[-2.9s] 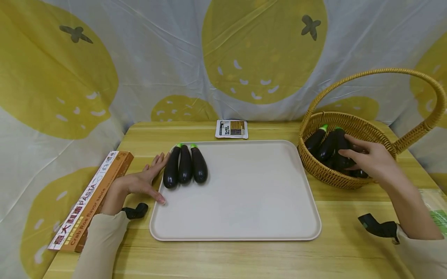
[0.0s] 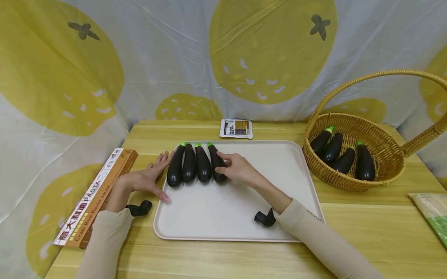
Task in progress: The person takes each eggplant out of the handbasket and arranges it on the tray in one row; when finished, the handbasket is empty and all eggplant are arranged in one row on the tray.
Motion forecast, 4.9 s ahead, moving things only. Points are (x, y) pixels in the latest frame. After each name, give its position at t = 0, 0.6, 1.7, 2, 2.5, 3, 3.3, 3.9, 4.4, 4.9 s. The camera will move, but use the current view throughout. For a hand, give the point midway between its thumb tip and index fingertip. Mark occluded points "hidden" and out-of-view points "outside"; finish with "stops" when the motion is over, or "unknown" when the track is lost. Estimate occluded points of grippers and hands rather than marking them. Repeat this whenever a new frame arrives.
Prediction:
dark purple eggplant: (365, 163) (365, 163) (365, 163) (365, 163) (367, 162) (366, 162) (363, 162) (361, 162) (361, 161) (363, 152)
right hand: (211, 160) (211, 159) (317, 136) (349, 136) (360, 145) (359, 150) (358, 152) (358, 152) (360, 150) (362, 137)

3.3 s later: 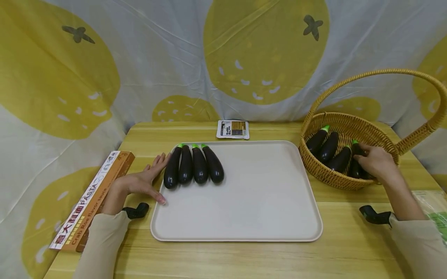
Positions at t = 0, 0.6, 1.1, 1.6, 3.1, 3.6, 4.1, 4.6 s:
dark purple eggplant: (358, 160) (356, 161) (355, 160) (357, 151) (252, 164) (231, 163) stops
right hand: (354, 151) (354, 151) (355, 149) (357, 136) (243, 151) (224, 152) stops

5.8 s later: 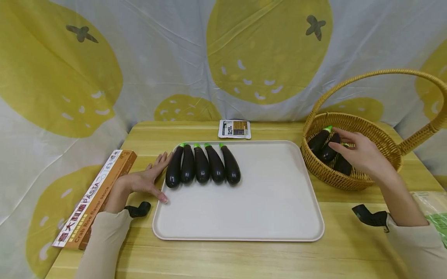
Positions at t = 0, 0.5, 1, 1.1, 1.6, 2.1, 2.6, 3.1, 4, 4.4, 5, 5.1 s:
dark purple eggplant: (343, 164) (343, 164) (344, 160) (344, 160) (343, 161) (344, 161) (352, 149) (334, 156) (248, 160) (245, 165) stops
right hand: (327, 135) (348, 145) (345, 149) (345, 149) (341, 151) (343, 150) (353, 136) (331, 143) (241, 148) (238, 152) stops

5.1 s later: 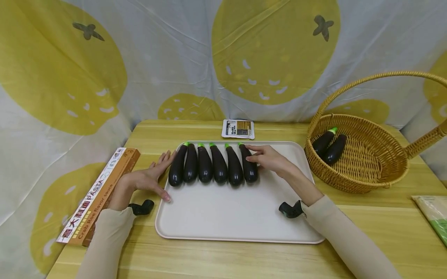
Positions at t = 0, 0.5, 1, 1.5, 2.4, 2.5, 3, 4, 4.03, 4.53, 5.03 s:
right hand: (241, 152) (240, 153) (239, 154) (240, 153) (325, 139) (332, 138) (340, 138) (338, 139) (338, 140) (337, 141) (341, 139)

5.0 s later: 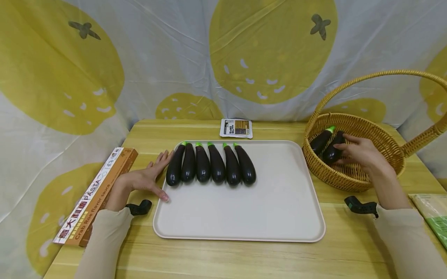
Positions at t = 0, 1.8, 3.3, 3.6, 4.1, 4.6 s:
dark purple eggplant: (334, 149) (267, 165) (259, 165) stops
right hand: (339, 138) (264, 156) (254, 157) (254, 157) (255, 157) (283, 147)

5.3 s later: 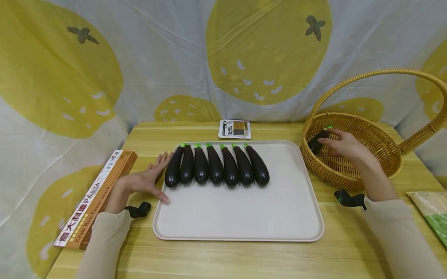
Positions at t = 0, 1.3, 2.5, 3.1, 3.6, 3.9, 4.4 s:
dark purple eggplant: (318, 141) (319, 141) (321, 141) (331, 147) (293, 165) (275, 162) (271, 162)
right hand: (322, 133) (314, 134) (319, 134) (330, 142) (289, 160) (268, 159) (263, 161)

